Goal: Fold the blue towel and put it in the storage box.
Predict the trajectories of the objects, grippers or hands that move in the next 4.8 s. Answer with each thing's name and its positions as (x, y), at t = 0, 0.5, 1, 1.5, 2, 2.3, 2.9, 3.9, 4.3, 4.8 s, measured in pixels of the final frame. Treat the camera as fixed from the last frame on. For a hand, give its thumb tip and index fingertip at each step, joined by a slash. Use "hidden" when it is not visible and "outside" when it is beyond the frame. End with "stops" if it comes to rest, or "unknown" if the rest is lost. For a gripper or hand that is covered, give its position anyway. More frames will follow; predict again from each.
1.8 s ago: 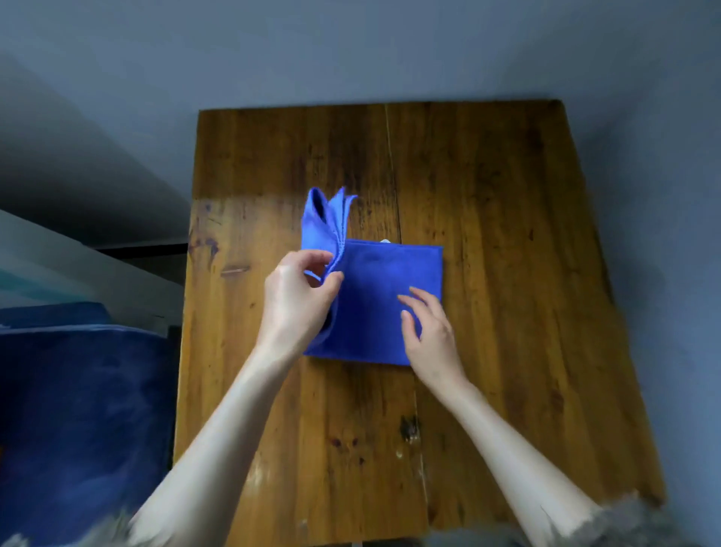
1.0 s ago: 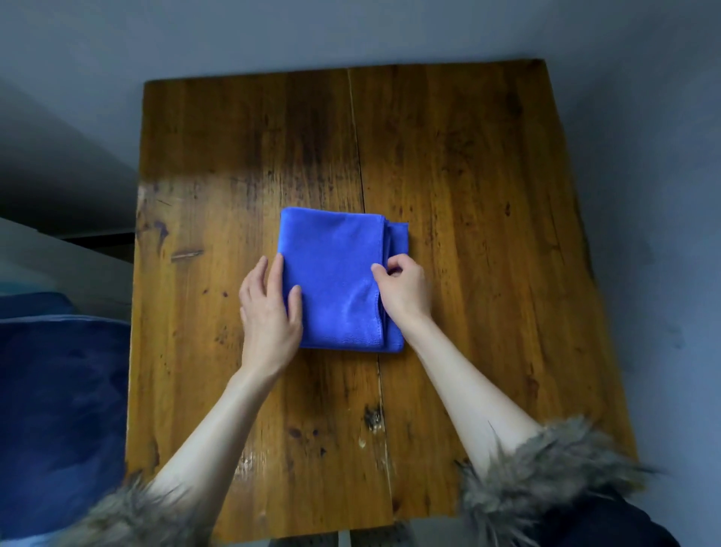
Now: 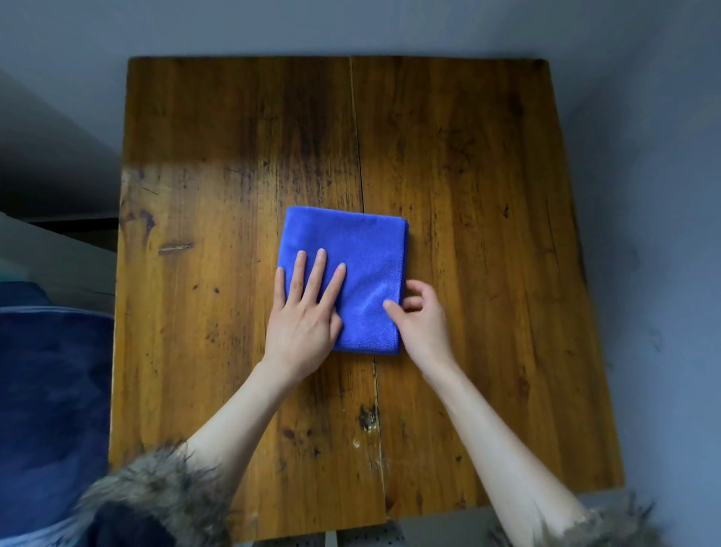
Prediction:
blue towel: (344, 280) (345, 280) (346, 281) (342, 282) (340, 283) (341, 283) (330, 305) outside outside outside
left hand: (331, 310)/(335, 269) (335, 304)/(336, 265) (337, 272)/(336, 234) (330, 307)/(330, 273) (293, 268)/(273, 250) (294, 267)/(278, 260) (283, 292)/(272, 290) outside outside outside
right hand: (387, 297)/(406, 277) (375, 294)/(384, 257) (361, 261)/(365, 229) (363, 304)/(366, 271) (395, 274)/(414, 265) (388, 278)/(399, 283) (377, 302)/(377, 296) outside outside outside

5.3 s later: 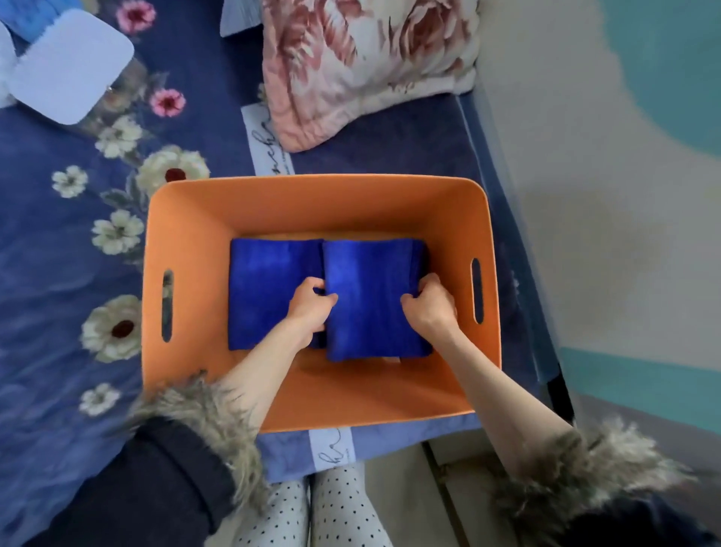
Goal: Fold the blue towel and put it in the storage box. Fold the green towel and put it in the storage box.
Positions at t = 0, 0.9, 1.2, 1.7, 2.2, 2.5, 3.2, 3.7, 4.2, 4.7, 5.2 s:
left hand: (335, 294)/(331, 286) (355, 335)/(363, 259) (356, 334)/(363, 261) (377, 302)/(365, 219) unknown
right hand: (407, 294)/(416, 285) (401, 329)/(400, 262) (400, 331)/(396, 264) (437, 300)/(483, 218) unknown

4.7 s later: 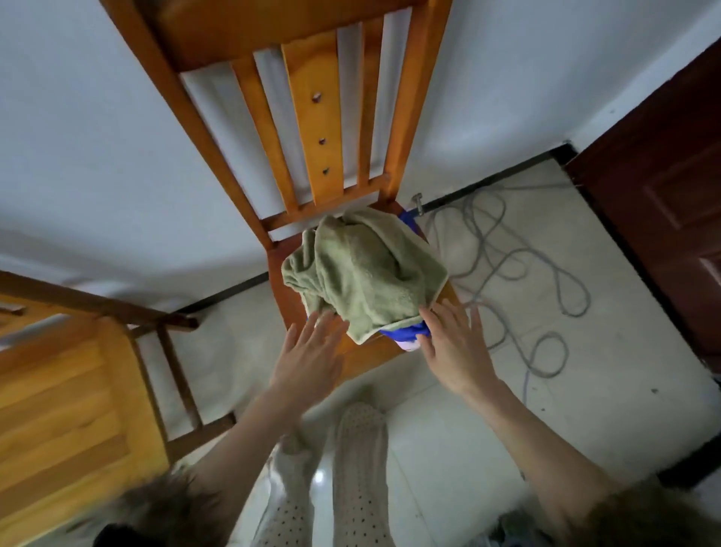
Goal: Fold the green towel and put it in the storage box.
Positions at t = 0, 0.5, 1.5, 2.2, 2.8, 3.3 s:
green striped towel: (365, 272) (363, 269) (367, 159) (141, 44) hidden hidden
left hand: (345, 348)/(349, 314) (360, 358)/(358, 335) (299, 9)/(307, 4) unknown
right hand: (422, 338)/(424, 319) (402, 330)/(401, 323) outside unknown

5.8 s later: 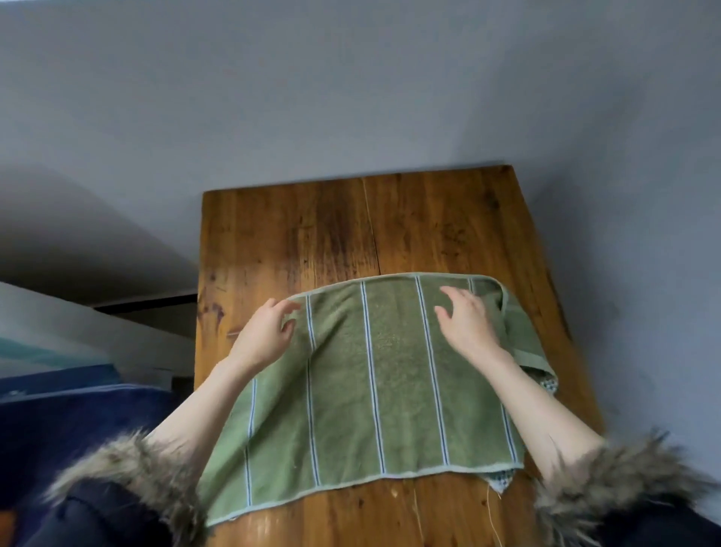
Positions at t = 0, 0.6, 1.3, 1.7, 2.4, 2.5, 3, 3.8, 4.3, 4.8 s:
green striped towel: (377, 383) (354, 382) (358, 381) (353, 379) (355, 377) (352, 376) (349, 373) (355, 374) (357, 370) (383, 366)
left hand: (292, 318)/(299, 303) (264, 336)/(257, 336) (282, 324)/(294, 298) (244, 278)/(245, 272) (224, 315)/(217, 313) (213, 303)/(209, 302) (206, 300)/(197, 277) (345, 368)/(346, 337) (441, 387)/(441, 346) (461, 388)/(462, 342)
right hand: (439, 304)/(443, 284) (326, 371)/(354, 310) (324, 373)/(352, 312) (324, 374)/(353, 312) (295, 361)/(312, 309) (266, 365)/(277, 317) (252, 389)/(266, 328) (406, 358)/(409, 330) (538, 367)/(540, 348) (572, 321)/(585, 312)

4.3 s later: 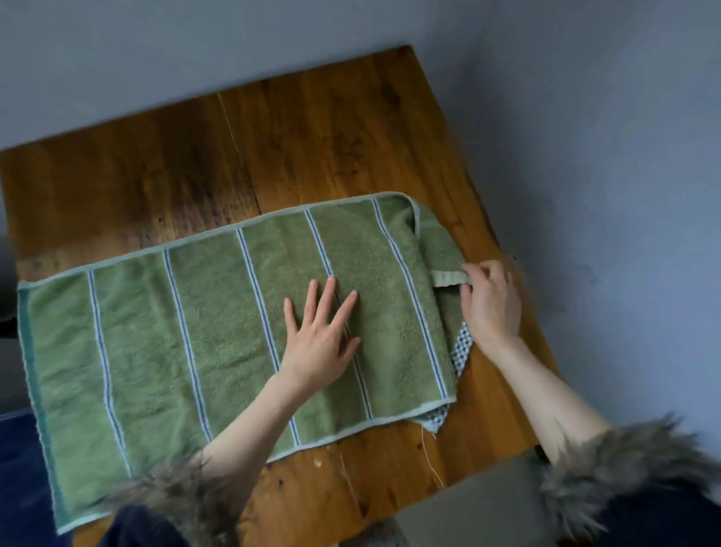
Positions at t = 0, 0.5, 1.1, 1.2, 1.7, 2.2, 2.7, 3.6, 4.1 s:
green striped towel: (254, 338) (282, 326) (310, 322) (311, 320) (311, 326) (307, 317) (286, 332) (287, 334) (245, 349)
left hand: (359, 334)/(353, 287) (384, 329)/(377, 277) (382, 341)/(370, 290) (383, 339)/(371, 288) (393, 367)/(377, 318) (419, 362)/(402, 306) (391, 362)/(389, 332) (412, 347)/(415, 333) (354, 346)/(357, 354)
right hand: (466, 285)/(467, 264) (499, 224)/(513, 211) (518, 287)/(506, 243) (497, 284)/(500, 244) (462, 337)/(478, 297) (532, 331)/(537, 321) (438, 328)/(431, 323) (464, 206)/(469, 215) (409, 183)/(409, 183)

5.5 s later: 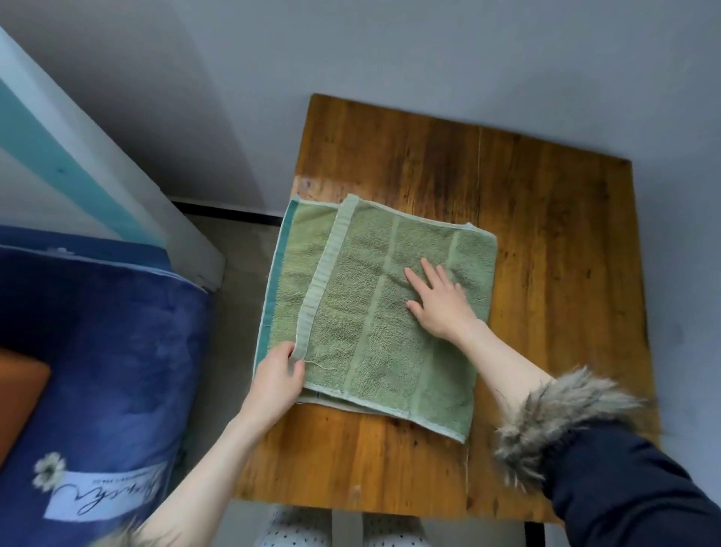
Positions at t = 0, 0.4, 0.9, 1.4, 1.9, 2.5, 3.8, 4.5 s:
green striped towel: (377, 314) (414, 331) (444, 361) (465, 355) (436, 350) (439, 350) (689, 100) (634, 59)
left hand: (300, 355)/(305, 353) (326, 317)/(326, 298) (380, 284)/(375, 272) (422, 284)/(400, 286) (357, 251)/(344, 255) (359, 262)/(349, 262) outside outside
right hand: (408, 299)/(408, 266) (460, 320)/(468, 305) (533, 314)/(537, 317) (543, 283)/(534, 279) (513, 248)/(513, 245) (489, 245)/(490, 250) outside outside

